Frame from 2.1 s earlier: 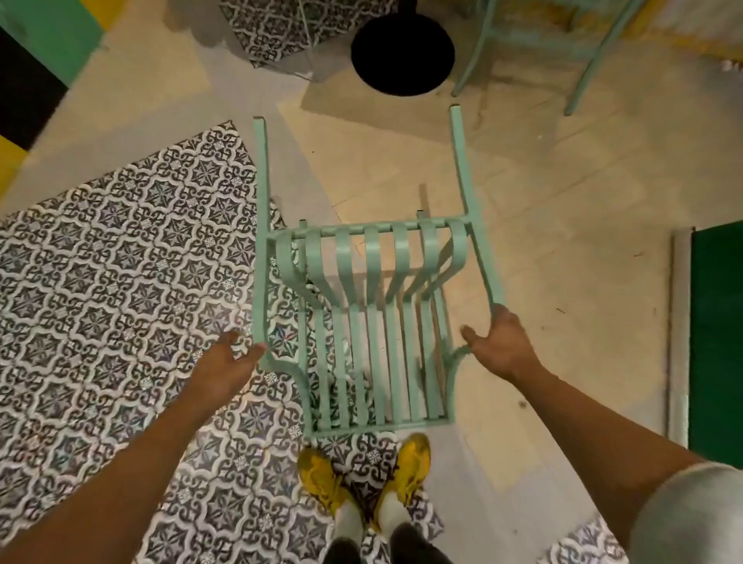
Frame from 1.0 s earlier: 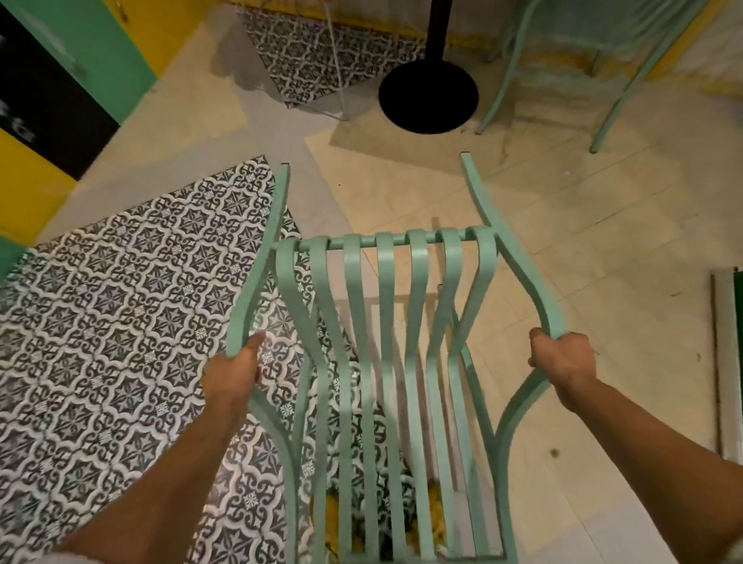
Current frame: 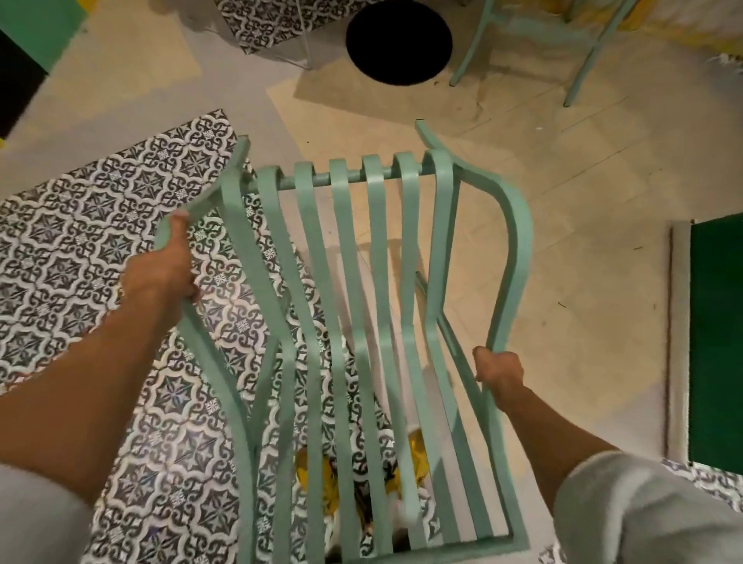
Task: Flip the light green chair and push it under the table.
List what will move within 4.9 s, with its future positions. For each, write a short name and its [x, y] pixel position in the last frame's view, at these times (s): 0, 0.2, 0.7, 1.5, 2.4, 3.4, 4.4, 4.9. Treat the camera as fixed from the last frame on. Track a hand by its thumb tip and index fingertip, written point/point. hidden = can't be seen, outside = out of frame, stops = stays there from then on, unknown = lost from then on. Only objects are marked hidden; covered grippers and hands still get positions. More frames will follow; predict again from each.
light green slatted chair: [362, 349] [354, 340] [351, 361] [343, 348] [335, 356] [329, 374] [327, 299] [316, 239]
left hand: [181, 210]/[185, 264] [211, 261]/[212, 292] [232, 367]/[229, 387] [207, 382]/[190, 376] [142, 441]/[127, 437] [299, 518]/[266, 468] [264, 416]/[279, 401] [260, 340]/[261, 334]
right hand: [476, 353]/[481, 367] [475, 344]/[482, 358] [481, 346]/[482, 363] [501, 433]/[517, 410] [519, 437]/[534, 433] [403, 486]/[438, 474] [385, 430]/[396, 397] [371, 353]/[388, 329]

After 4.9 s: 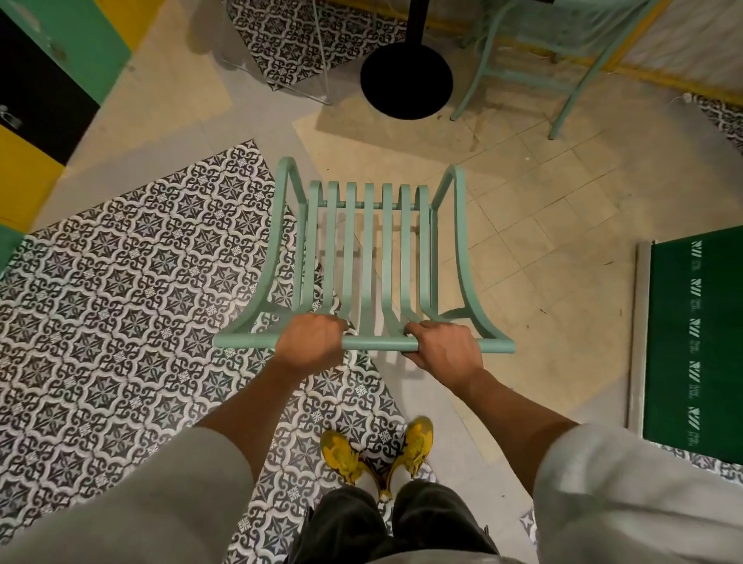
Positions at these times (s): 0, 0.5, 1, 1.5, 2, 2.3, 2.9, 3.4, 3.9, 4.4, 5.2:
light green slatted chair: [367, 277] [369, 236] [367, 218] [364, 204] [367, 172] [369, 152] [376, 130] [380, 119] [384, 112] [385, 116] [381, 106]
left hand: [333, 341]/[333, 338] [339, 258]/[331, 268] [340, 226]/[338, 223] [332, 194]/[333, 192] [327, 141]/[327, 141] [324, 107]/[322, 108] [336, 62]/[335, 68] [349, 46]/[345, 50] [347, 40]/[348, 45] [342, 42]/[346, 49] [399, 27]/[399, 19]
right hand: [403, 349]/[413, 334] [399, 287]/[414, 274] [398, 242]/[410, 229] [387, 200]/[400, 195] [381, 148]/[395, 145] [379, 114]/[390, 113] [387, 71]/[395, 72] [397, 66]/[404, 60] [395, 45]/[401, 45] [397, 46]/[398, 45] [427, 45]/[461, 39]

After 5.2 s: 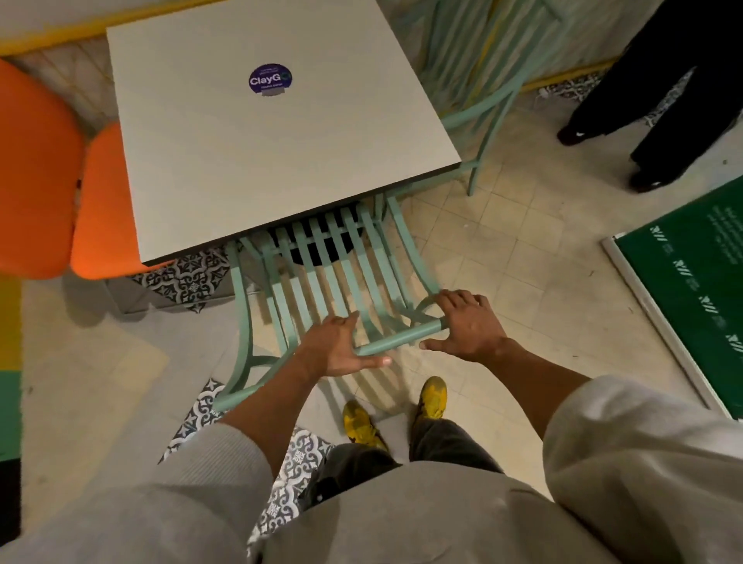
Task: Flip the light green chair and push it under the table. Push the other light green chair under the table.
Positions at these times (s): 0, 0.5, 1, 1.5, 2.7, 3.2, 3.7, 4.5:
light green slatted chair: [334, 300] [401, 267] stops
light green slatted chair: [464, 81] [464, 81] [464, 81] [464, 81] [446, 66] [442, 71] [450, 69] [424, 84]
left hand: [391, 360]/[359, 311] [525, 292]/[478, 258] [567, 243]/[517, 230] [586, 138]/[545, 137] outside/[519, 0] outside/[512, 3] outside/[519, 6] [515, 9]/[500, 14]
right hand: [419, 342]/[434, 297] [552, 295]/[568, 265] [626, 236]/[625, 217] [636, 131]/[633, 119] outside outside outside outside

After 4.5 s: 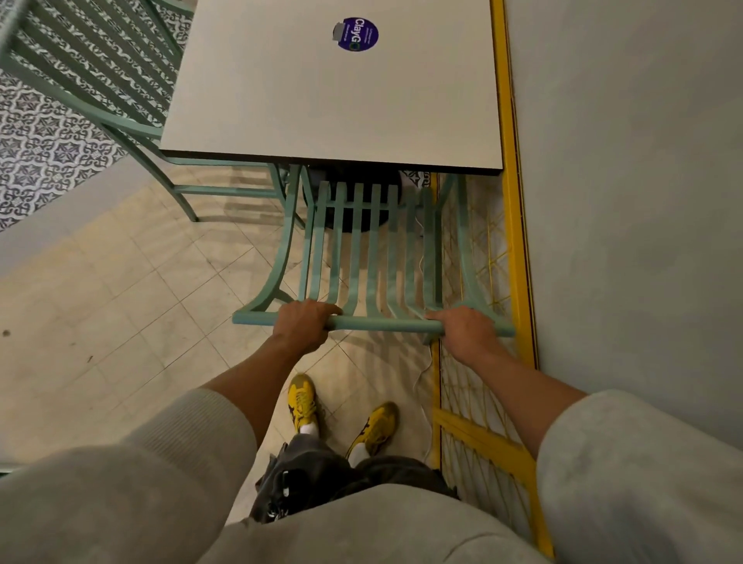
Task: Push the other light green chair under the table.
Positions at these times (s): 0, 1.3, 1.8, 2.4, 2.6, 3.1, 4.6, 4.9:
light green slatted chair: [125, 99] [125, 99] [125, 99] [125, 99] [125, 99] [125, 99] [105, 19] [110, 27]
light green slatted chair: [374, 262] [373, 269] [362, 271] [205, 163] stops
left hand: [329, 322]/[338, 304] [332, 328]/[337, 310] [321, 343]/[304, 294] [96, 306]/[83, 275] [9, 278]/outside outside outside outside
right hand: [443, 328]/[427, 309] [436, 334]/[427, 312] [357, 350]/[389, 310] [136, 272]/[180, 241] [50, 228]/[102, 200] outside/[21, 95] outside/[38, 16] [18, 4]/[49, 26]

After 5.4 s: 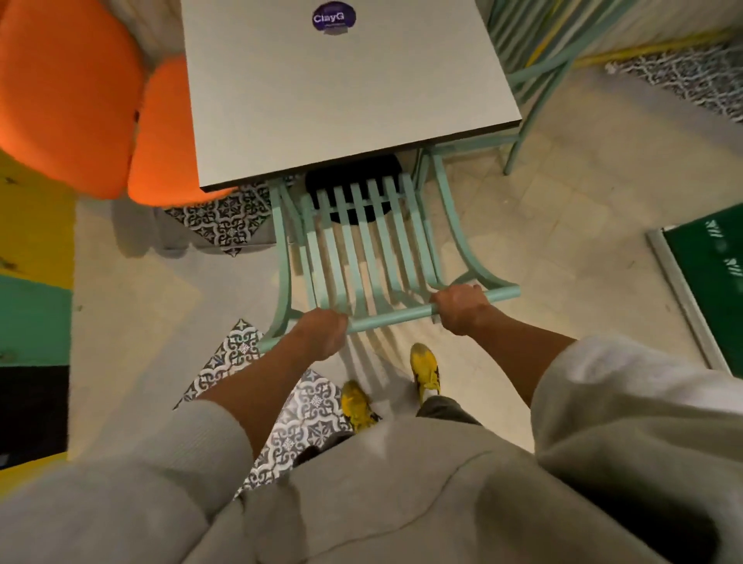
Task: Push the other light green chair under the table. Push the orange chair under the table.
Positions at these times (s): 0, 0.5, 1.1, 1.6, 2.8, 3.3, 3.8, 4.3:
light green slatted chair: [374, 267] [375, 272] [379, 268] [376, 265] outside stops
orange padded chair: [139, 122] [139, 122] [139, 122] [139, 122] [139, 122] [139, 122] [139, 122] [119, 94]
left hand: [341, 331]/[336, 321] [338, 342]/[335, 335] [338, 337]/[334, 332] [353, 351]/[337, 328] outside outside outside outside
right hand: [448, 310]/[441, 305] [458, 315]/[455, 309] [468, 309]/[460, 305] [448, 323]/[453, 298] outside outside outside outside

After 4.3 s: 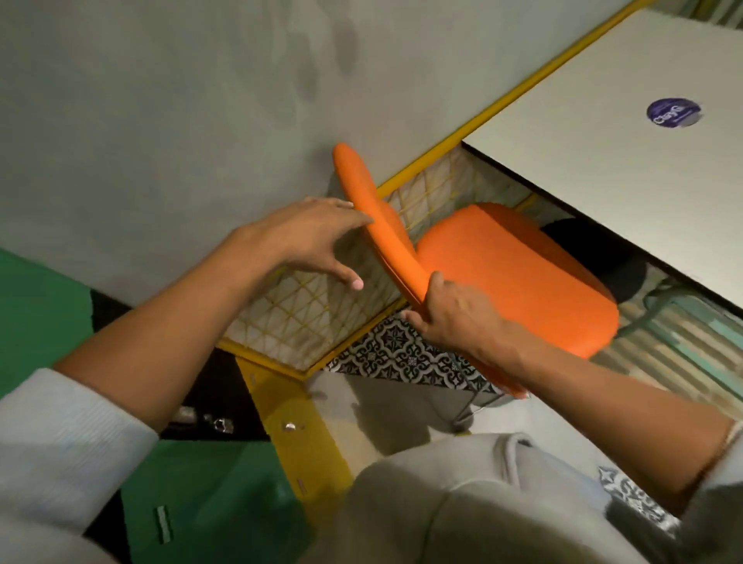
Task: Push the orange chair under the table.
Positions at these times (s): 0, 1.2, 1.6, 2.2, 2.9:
orange padded chair: [464, 279] [475, 279] [487, 270] [490, 264] [502, 272]
left hand: [367, 290]/[376, 216] [336, 229]/[345, 202] [360, 219]/[364, 194] [365, 211]/[367, 188] [392, 249]/[427, 236]
right hand: [402, 308]/[436, 291] [385, 283]/[436, 300] [408, 274]/[461, 292] [414, 268]/[466, 286] [461, 314]/[524, 312]

